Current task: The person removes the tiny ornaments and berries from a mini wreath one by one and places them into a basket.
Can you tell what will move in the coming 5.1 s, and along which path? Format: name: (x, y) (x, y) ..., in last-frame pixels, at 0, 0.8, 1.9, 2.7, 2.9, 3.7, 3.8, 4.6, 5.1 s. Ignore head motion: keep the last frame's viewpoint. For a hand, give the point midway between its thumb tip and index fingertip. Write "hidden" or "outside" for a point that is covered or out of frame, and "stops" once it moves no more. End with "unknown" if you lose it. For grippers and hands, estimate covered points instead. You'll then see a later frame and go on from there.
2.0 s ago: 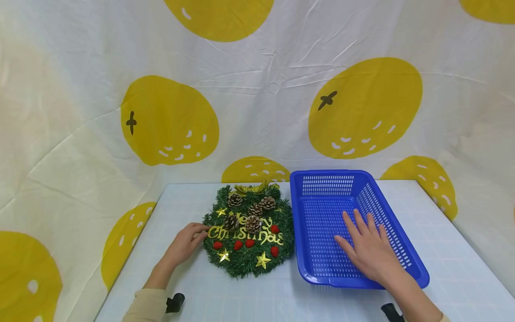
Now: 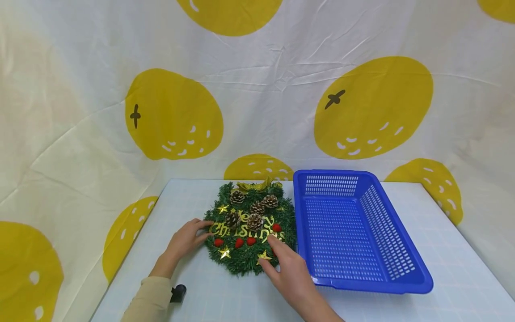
small red strawberry: (275, 250) (275, 250) (275, 249) (275, 249) (275, 249) hidden hidden (267, 246) (268, 236)
right hand: (262, 250) (269, 252) (273, 248) (273, 250) (274, 249) (274, 250) (274, 249) (264, 247) (264, 238)

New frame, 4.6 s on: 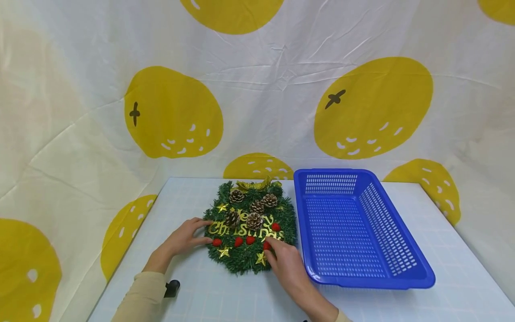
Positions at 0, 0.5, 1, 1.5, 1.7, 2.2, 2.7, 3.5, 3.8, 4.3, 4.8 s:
small red strawberry: (266, 245) (268, 235) (294, 201) (317, 174) (317, 180) (315, 194) (316, 199) (307, 203) stops
right hand: (263, 246) (264, 237) (290, 204) (315, 176) (315, 182) (312, 197) (313, 202) (312, 201) (313, 198) (298, 198) (280, 220)

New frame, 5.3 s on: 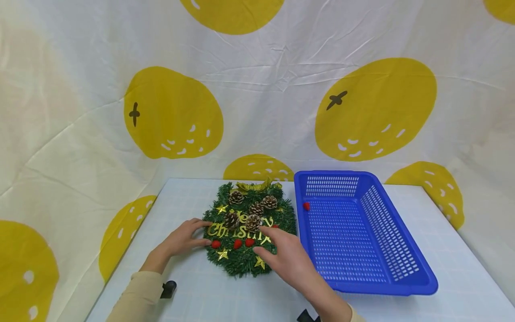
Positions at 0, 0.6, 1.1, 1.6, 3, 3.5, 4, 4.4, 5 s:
small red strawberry: (249, 242) (249, 242) (248, 242) (248, 242) (245, 240) (250, 211) (270, 185) (286, 172) (305, 179)
right hand: (254, 240) (246, 242) (244, 244) (244, 247) (241, 243) (247, 212) (270, 184) (286, 172) (305, 180)

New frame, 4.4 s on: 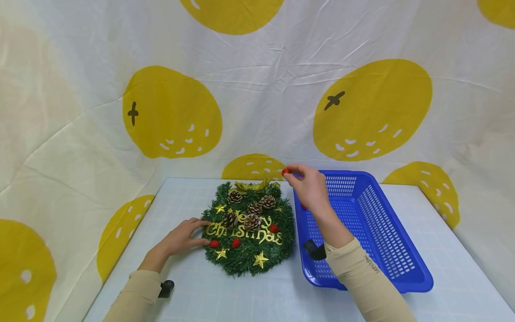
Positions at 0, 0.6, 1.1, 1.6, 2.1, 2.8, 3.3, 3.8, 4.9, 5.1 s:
small red strawberry: (285, 172) (303, 179) (314, 189) (317, 197) (315, 204) stops
right hand: (285, 171) (303, 180) (312, 191) (314, 201) (312, 204) (302, 193) (276, 204) (255, 220) (229, 244) (229, 244)

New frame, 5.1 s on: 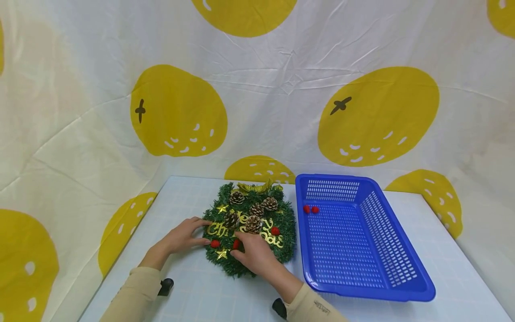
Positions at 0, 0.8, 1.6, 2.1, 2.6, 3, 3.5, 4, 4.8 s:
small red strawberry: (237, 243) (234, 244) (237, 242) (239, 227) (258, 188) (279, 176) (304, 180) (323, 191) (328, 202)
right hand: (230, 245) (231, 249) (230, 244) (233, 227) (253, 186) (275, 174) (303, 181) (323, 191) (327, 207)

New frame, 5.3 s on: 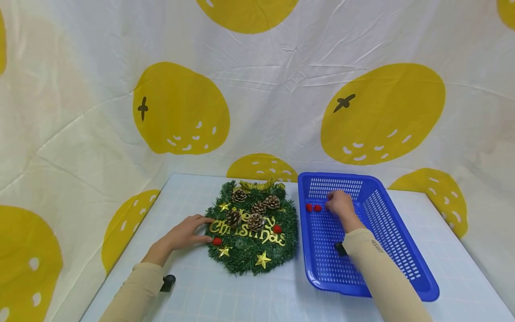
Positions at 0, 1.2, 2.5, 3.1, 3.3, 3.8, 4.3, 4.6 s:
brown pine cone: (255, 221) (255, 221) (255, 221) (254, 221) (254, 221) (255, 221) (253, 212) (256, 200)
right hand: (329, 202) (282, 207) (248, 221) (250, 222) (249, 222) (249, 221) (247, 211) (251, 198)

